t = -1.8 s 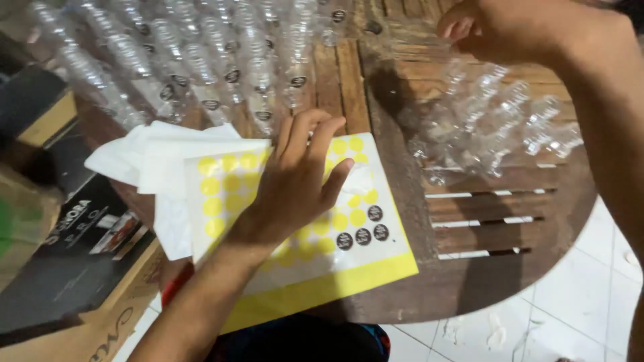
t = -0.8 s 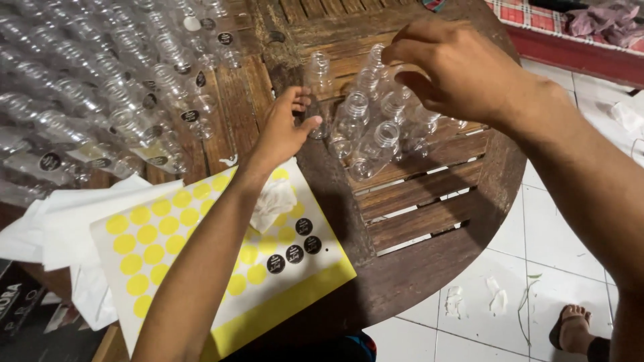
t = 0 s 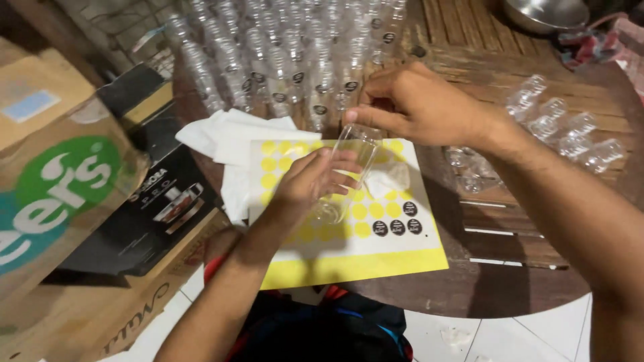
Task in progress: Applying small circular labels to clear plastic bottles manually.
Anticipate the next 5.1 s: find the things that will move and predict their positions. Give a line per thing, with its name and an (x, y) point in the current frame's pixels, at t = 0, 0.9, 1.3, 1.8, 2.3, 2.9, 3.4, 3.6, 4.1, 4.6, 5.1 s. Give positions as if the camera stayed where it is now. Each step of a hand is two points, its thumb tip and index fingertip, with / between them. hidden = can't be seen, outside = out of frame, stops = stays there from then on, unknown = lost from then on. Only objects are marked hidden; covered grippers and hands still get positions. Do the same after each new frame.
clear plastic bottle: (345, 169) (301, 174) (317, 178) (328, 186) stops
left hand: (326, 151)/(353, 157) (291, 166)/(307, 157) (302, 167)/(320, 158) (330, 185)/(335, 173) (332, 185)/(337, 178) stops
right hand: (347, 121)/(358, 123) (341, 117)/(343, 120) (380, 180)/(366, 170) (382, 218)/(402, 208) (374, 226)/(382, 218) (370, 225)/(380, 222) (369, 224)/(379, 221) (368, 224)/(380, 221) (369, 225)/(377, 223) stops

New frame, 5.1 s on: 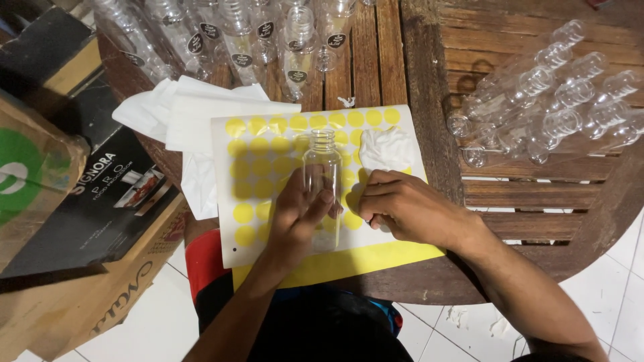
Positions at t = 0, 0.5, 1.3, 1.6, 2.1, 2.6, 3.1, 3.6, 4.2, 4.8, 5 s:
left hand: (327, 192)/(330, 171) (327, 189)/(330, 170) (327, 191)/(332, 172) (325, 191)/(331, 177) (326, 191)/(332, 175) (324, 194)/(333, 184) (324, 193)/(331, 175) (323, 193)/(330, 173) (321, 192)/(329, 172) (319, 189)/(326, 177) (322, 190)/(328, 179)
right hand: (366, 224)/(374, 225) (366, 226)/(366, 225) (365, 227)/(363, 226) (365, 228)/(364, 225) (364, 230)/(361, 226) (363, 230)/(356, 227) (364, 230)/(357, 227) (361, 229)/(353, 228) (361, 228)/(347, 225) (369, 229)/(361, 218) (372, 225)/(362, 218)

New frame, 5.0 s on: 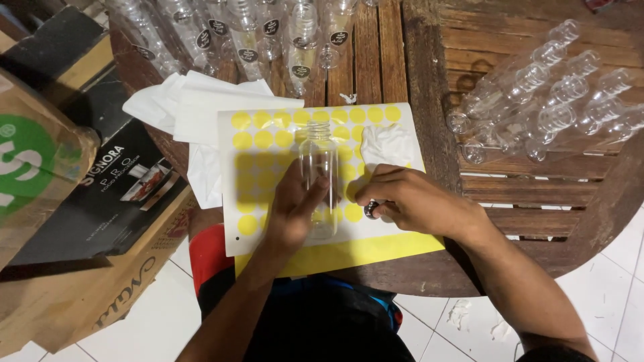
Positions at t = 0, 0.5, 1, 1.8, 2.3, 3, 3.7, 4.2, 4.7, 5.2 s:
clear plastic bottle: (319, 181) (317, 180) (314, 178) (198, 64) (305, 105) (322, 102) (322, 96) stops
yellow and white sticker sheet: (326, 184) (326, 184) (326, 184) (334, 208) (342, 234) (344, 222) (312, 238) (278, 230) (265, 222) (253, 207)
crumpled white tissue: (387, 145) (387, 145) (387, 145) (387, 145) (387, 145) (387, 145) (387, 145) (387, 145) (343, 215) (353, 152)
left hand: (323, 179)/(329, 170) (319, 177)/(324, 161) (318, 176)/(320, 156) (234, 84)/(185, 41) (314, 132)/(302, 81) (323, 130)/(320, 79) (127, 252)/(133, 231) (323, 291)/(302, 268) (310, 280)/(287, 264) (313, 271)/(290, 254)
right hand: (371, 216)/(361, 208) (361, 206)/(352, 206) (391, 191)/(378, 198) (365, 146)/(357, 145) (376, 160)/(350, 151) (376, 153)/(355, 140) (362, 163)/(349, 152) (333, 178)/(317, 150) (344, 223)/(326, 213) (307, 261)/(306, 258)

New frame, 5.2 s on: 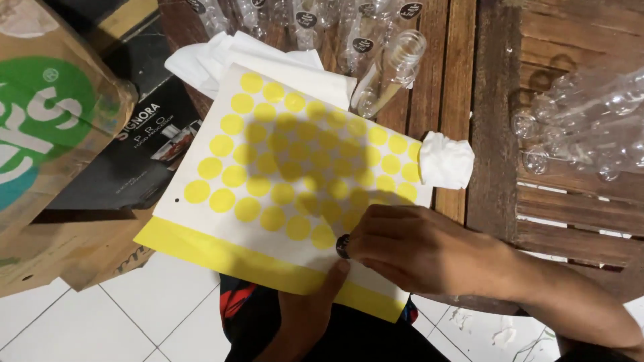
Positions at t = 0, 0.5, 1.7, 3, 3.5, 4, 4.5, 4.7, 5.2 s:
yellow and white sticker sheet: (292, 189) (295, 191) (296, 183) (298, 190) (326, 194) stops
round black label: (344, 246) (353, 251) hidden hidden hidden (369, 212) (381, 208) (378, 198) (379, 197)
left hand: (344, 263)/(319, 240) (353, 270)/(324, 242) (369, 260)/(347, 240) (361, 267)/(334, 240) (357, 359)/(337, 355) (382, 226)/(369, 238) (383, 206)/(388, 219) (396, 197)/(392, 183) (381, 191)/(383, 197)
right hand: (360, 263)/(355, 258) (354, 259)/(352, 251) (370, 248)/(372, 248) (372, 234)/(366, 234) (405, 197)/(403, 196) (403, 247)/(410, 244) (410, 214)/(426, 184) (405, 208)/(418, 181) (404, 199)/(429, 167)

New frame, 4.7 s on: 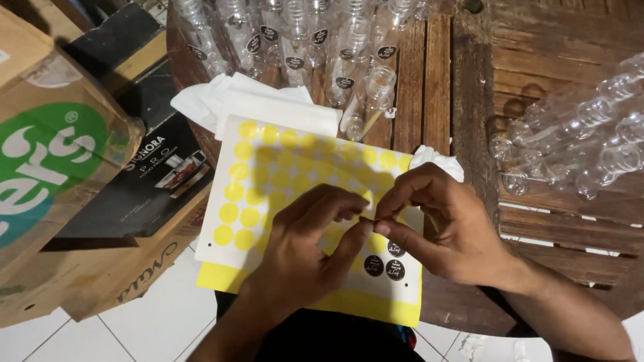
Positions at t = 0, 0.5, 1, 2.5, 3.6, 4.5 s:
clear plastic bottle: (368, 104) (368, 104) (368, 104) (407, 108) (392, 118) (408, 131)
round black label: (369, 221) (372, 222) (372, 206) (457, 144) (445, 153) (425, 155)
left hand: (366, 221)/(364, 208) (356, 215)/(361, 220) (345, 202)/(351, 174) (424, 137)/(389, 126) (365, 104)/(400, 93) (381, 118)/(407, 109)
right hand: (380, 230)/(390, 205) (380, 222)/(399, 193) (383, 207)/(396, 184) (469, 150)/(498, 123) (461, 149)/(485, 147) (439, 153)/(469, 153)

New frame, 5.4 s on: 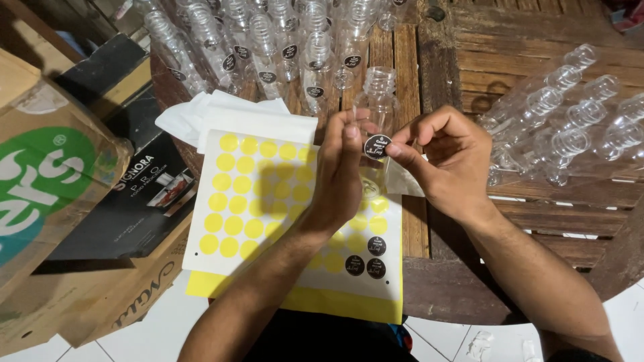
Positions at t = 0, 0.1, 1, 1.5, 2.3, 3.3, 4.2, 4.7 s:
clear plastic bottle: (373, 135) (373, 135) (372, 135) (368, 137) (361, 135) (362, 139) (360, 130) (369, 123)
round black label: (377, 147) (377, 147) (377, 150) (373, 151) (369, 148) hidden (357, 144) (371, 125)
left hand: (347, 129)/(364, 115) (347, 129)/(364, 115) (347, 130)/(360, 119) (343, 131)/(360, 127) (344, 133)/(355, 127) (359, 147)/(352, 118) (336, 132)/(353, 113) (330, 105)/(291, 82)
right hand: (386, 147)/(420, 146) (385, 148)/(419, 146) (384, 150)/(415, 149) (380, 151)/(409, 151) (386, 138)/(418, 122) (370, 156)/(381, 132) (356, 160)/(366, 122) (373, 133)/(375, 105)

